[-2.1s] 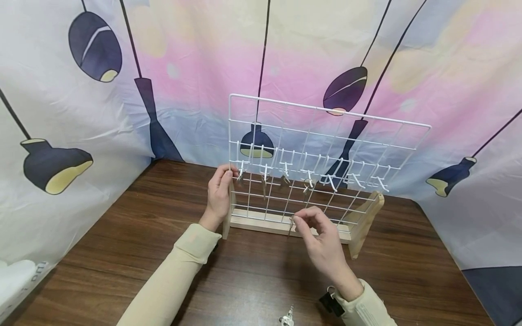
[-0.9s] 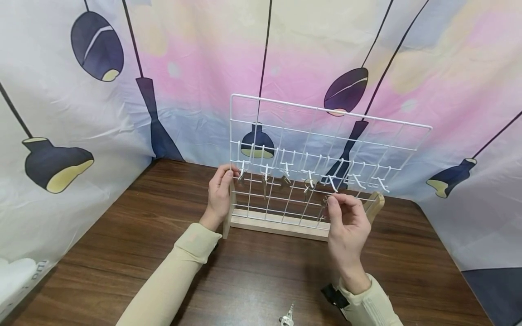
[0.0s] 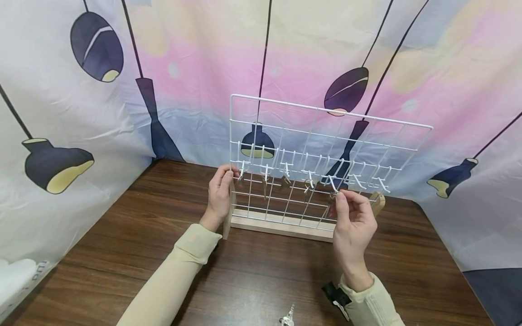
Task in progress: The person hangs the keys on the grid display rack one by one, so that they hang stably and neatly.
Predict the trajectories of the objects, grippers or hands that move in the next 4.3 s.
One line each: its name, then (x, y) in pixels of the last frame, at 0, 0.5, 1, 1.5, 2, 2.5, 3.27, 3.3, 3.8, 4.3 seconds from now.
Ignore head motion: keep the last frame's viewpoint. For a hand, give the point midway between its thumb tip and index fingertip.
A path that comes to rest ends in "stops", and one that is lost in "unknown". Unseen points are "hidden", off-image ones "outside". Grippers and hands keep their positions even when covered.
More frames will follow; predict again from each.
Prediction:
long metal key with ring: (328, 207) (330, 205) (330, 205) (328, 207) (329, 207) (329, 201) (328, 197) stops
right hand: (336, 195) (335, 194) (334, 194) (334, 195) (334, 197) (333, 200) (313, 215) (311, 216) (279, 258) (281, 305)

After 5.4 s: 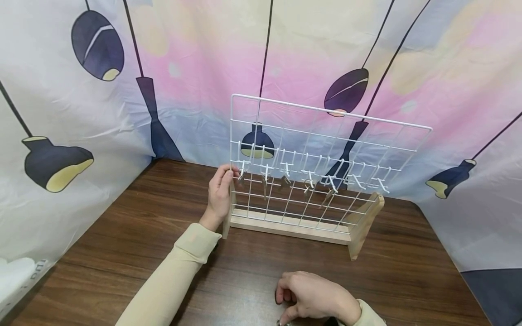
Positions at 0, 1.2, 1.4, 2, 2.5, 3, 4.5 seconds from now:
silver key with ring: (281, 322) (278, 319) (279, 318) (279, 318) (278, 319) (276, 315) (301, 243)
right hand: (273, 315) (271, 316) (272, 319) (277, 321) (276, 321) (272, 315) (301, 235)

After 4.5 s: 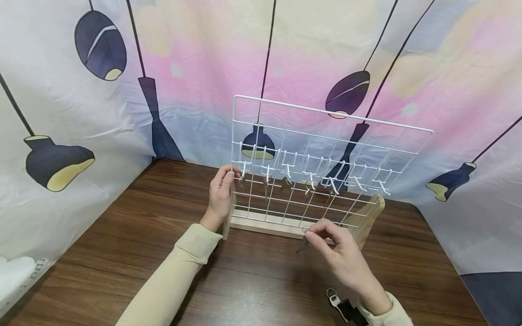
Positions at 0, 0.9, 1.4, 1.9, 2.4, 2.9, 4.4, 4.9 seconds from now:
silver key with ring: (303, 244) (331, 224) (348, 214) (355, 210) (356, 209) (355, 208) (353, 199) (353, 199)
right hand: (302, 237) (332, 214) (351, 203) (360, 197) (361, 196) (359, 195) (329, 220) (315, 250)

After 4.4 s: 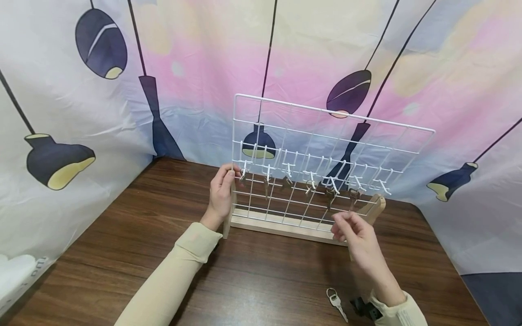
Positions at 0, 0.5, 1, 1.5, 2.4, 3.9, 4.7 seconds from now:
flat silver key with ring: (337, 303) (337, 303) (337, 303) (337, 305) (340, 307) (336, 297) (331, 266)
right hand: (330, 219) (316, 249) (318, 278) (321, 290) (325, 296) (327, 287) (328, 262)

